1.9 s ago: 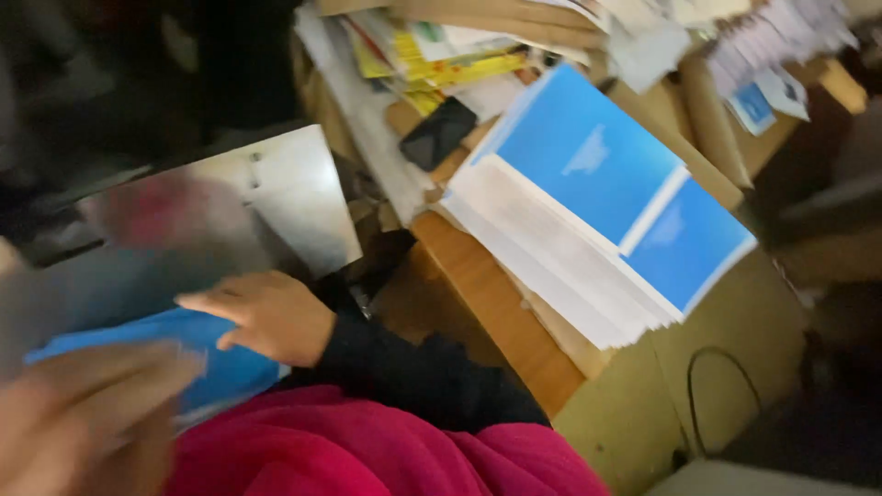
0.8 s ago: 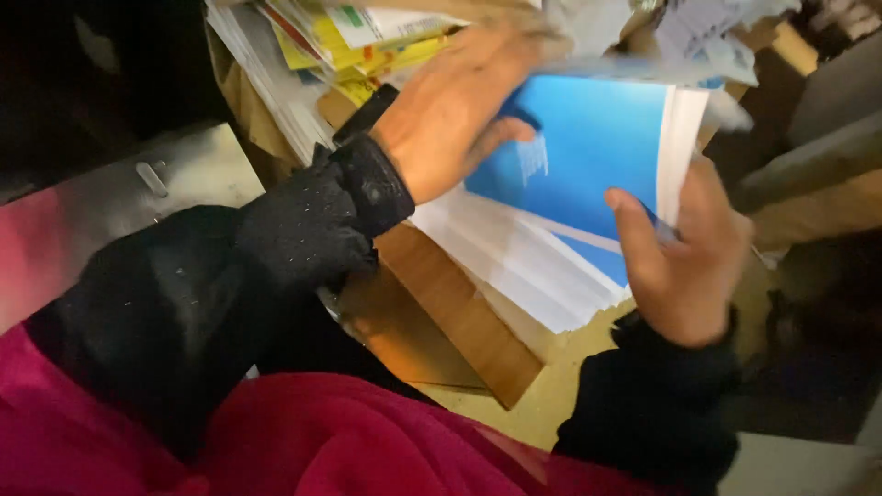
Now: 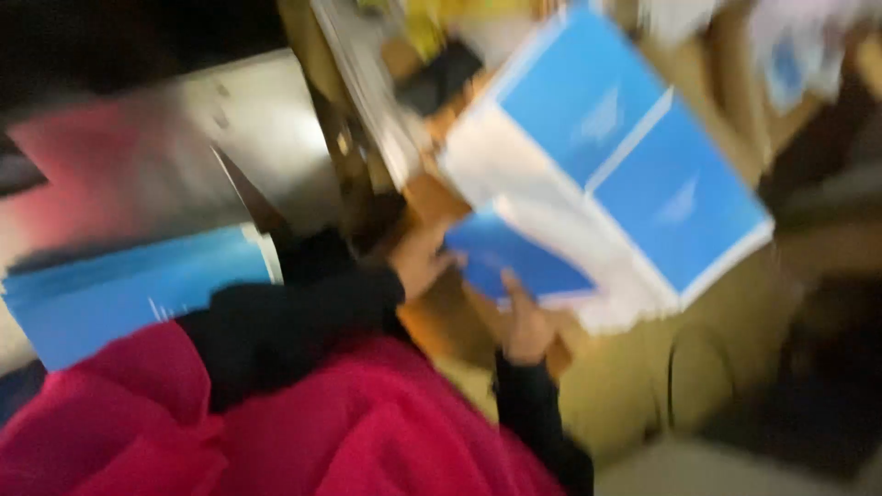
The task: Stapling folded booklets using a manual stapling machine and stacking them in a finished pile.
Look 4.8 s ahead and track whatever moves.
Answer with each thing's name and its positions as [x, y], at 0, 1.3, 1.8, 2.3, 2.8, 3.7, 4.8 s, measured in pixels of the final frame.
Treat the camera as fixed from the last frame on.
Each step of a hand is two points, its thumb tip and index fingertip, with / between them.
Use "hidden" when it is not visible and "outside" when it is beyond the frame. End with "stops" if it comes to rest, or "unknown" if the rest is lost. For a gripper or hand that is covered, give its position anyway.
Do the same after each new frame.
blue booklet: [524, 255] [154, 25] [39, 196] outside [44, 204] outside outside
left hand: [464, 255]/[466, 241] [16, 115]/[52, 128] outside outside outside outside outside
right hand: [504, 299]/[512, 276] [302, 77]/[325, 84] [124, 114]/[128, 97] [23, 120]/[45, 119] [17, 120]/[19, 117] [73, 332]/[99, 321] [108, 383]/[84, 366]

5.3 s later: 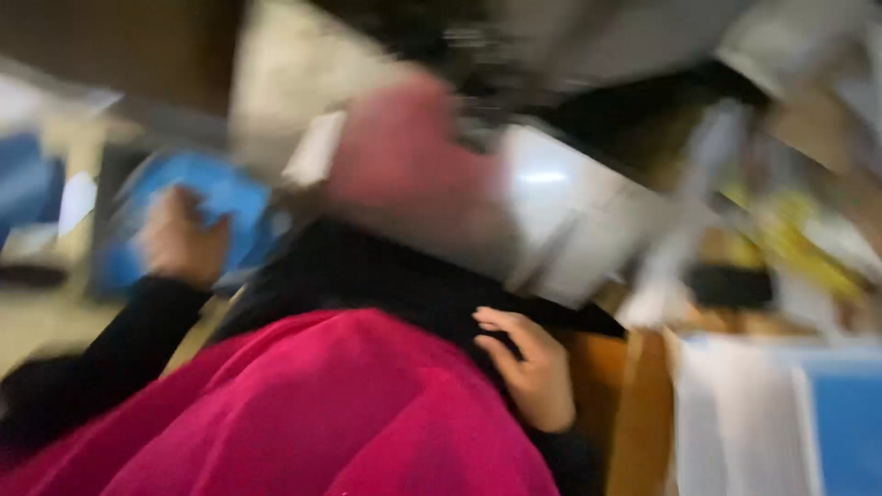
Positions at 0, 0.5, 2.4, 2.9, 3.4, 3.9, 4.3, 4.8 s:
blue booklet: outside outside outside [621, 385] [653, 210] [421, 142] [429, 149] [477, 183]
left hand: [227, 216]/[201, 206] [825, 437]/[862, 465] [665, 437]/[661, 433] [540, 310]/[522, 289] [571, 164]/[567, 169] [355, 58]/[350, 63] [364, 67]/[358, 63] [429, 145]/[418, 123]
right hand: [480, 339]/[478, 318] outside outside [723, 451]/outside [730, 256]/[748, 274] [530, 131]/[539, 130] [533, 125]/[535, 128] [508, 167]/[531, 122]

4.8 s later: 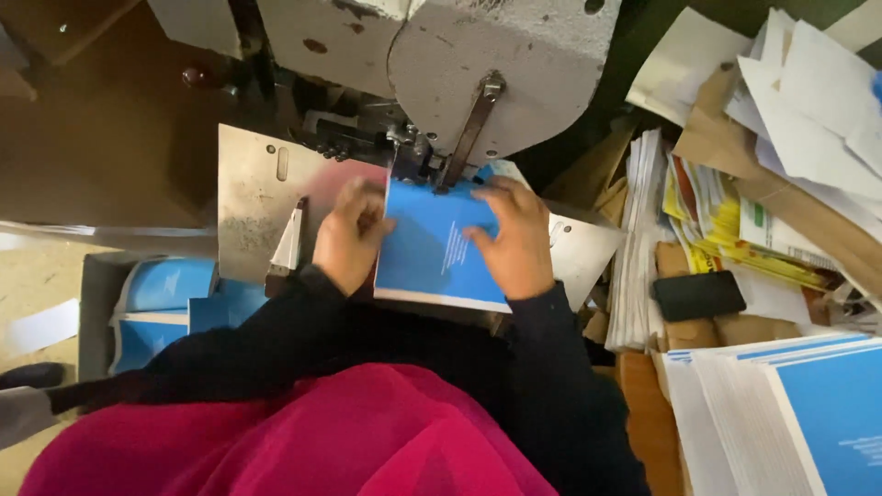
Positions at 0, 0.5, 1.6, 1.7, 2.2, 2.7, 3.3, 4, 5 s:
blue booklet: [444, 245] [379, 340] hidden hidden [415, 329] stops
blue booklet: [834, 420] [834, 420] outside outside outside outside [592, 385] [497, 255] [439, 248]
left hand: [394, 223]/[381, 207] [339, 309]/[324, 287] outside outside [714, 484]/[730, 467] [645, 437]/[651, 439] [498, 332]/[483, 323] [435, 223]/[425, 215] [395, 216]/[384, 192]
right hand: [465, 229]/[475, 190] [450, 345]/[448, 302] outside outside outside outside [675, 417]/[687, 415] [563, 244]/[598, 243] [465, 202]/[468, 194]

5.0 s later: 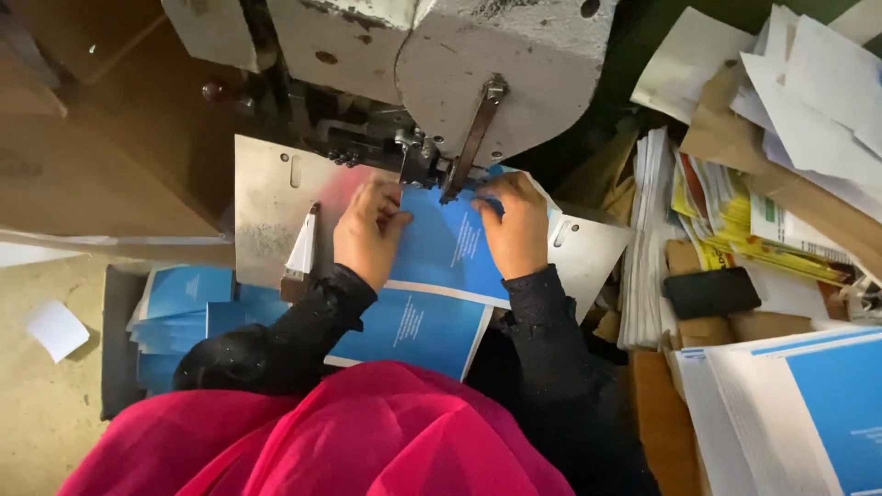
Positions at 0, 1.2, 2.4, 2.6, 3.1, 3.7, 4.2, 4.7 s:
blue booklet: [452, 241] [408, 333] stops
blue booklet: outside outside outside outside outside [602, 391] [557, 274] [383, 230]
left hand: [408, 215]/[397, 192] [786, 477]/[838, 491] outside outside/[749, 474] [693, 456]/[694, 451] [522, 346]/[501, 350] [496, 239]/[494, 243] [320, 166]/[305, 168]
right hand: [475, 200]/[479, 193] outside outside outside outside [692, 427]/[703, 423] [635, 283]/[669, 290] [466, 205]/[474, 201]

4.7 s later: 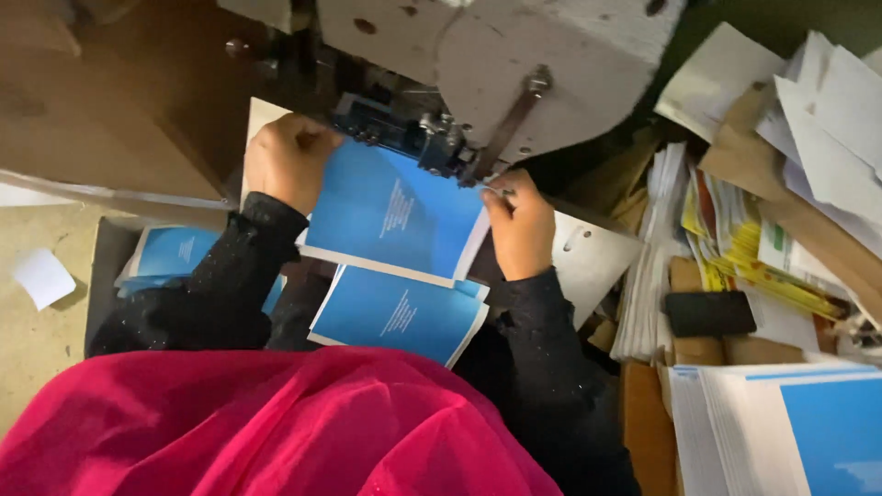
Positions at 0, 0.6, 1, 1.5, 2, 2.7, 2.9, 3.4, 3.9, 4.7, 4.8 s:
blue booklet: [397, 209] [460, 234] [452, 240] [407, 302] [411, 335] stops
blue booklet: [834, 438] [834, 438] [834, 438] [834, 438] [834, 438] outside outside outside outside [707, 245] [628, 238]
left hand: [340, 138]/[324, 138] [428, 201]/[413, 180] [416, 247]/[395, 236] [398, 278]/[374, 274] [735, 431]/[781, 443] outside outside [701, 494]/[698, 483] [658, 445]/[664, 450] [565, 237]/[559, 240] [534, 226]/[527, 230]
right hand: [484, 192]/[493, 190] [492, 192]/[499, 192] [480, 243]/[494, 189] [471, 323]/[475, 279] outside outside outside outside outside [764, 371]/[811, 362] [687, 308]/[711, 321]

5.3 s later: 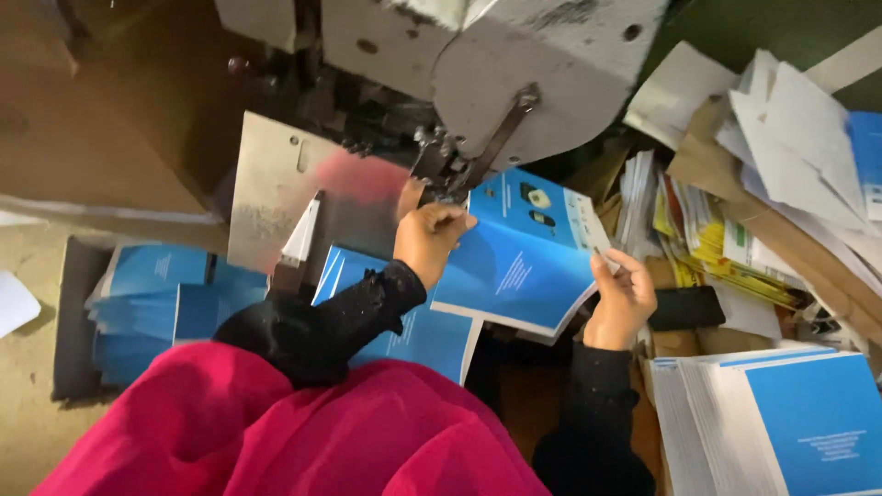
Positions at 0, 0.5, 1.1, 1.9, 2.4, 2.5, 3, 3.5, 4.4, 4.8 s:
blue booklet: [521, 255] [395, 219] [445, 239] [435, 282] [413, 314] [419, 321] [118, 255] [153, 317] hidden hidden
left hand: [464, 216]/[465, 218] [330, 151]/[327, 153] [395, 194]/[390, 181] [403, 300]/[397, 295] [410, 312]/[418, 275] [413, 292]/[416, 290] [75, 305]/[56, 279] [214, 377]/[203, 380] [797, 481]/[837, 477] outside
right hand: [594, 254]/[611, 251] [477, 191]/[484, 187] [479, 194]/[486, 192] [501, 271]/[486, 266] [457, 350]/[460, 310] [469, 357]/[472, 322] [446, 339]/[446, 320] [473, 351]/[471, 331] outside outside

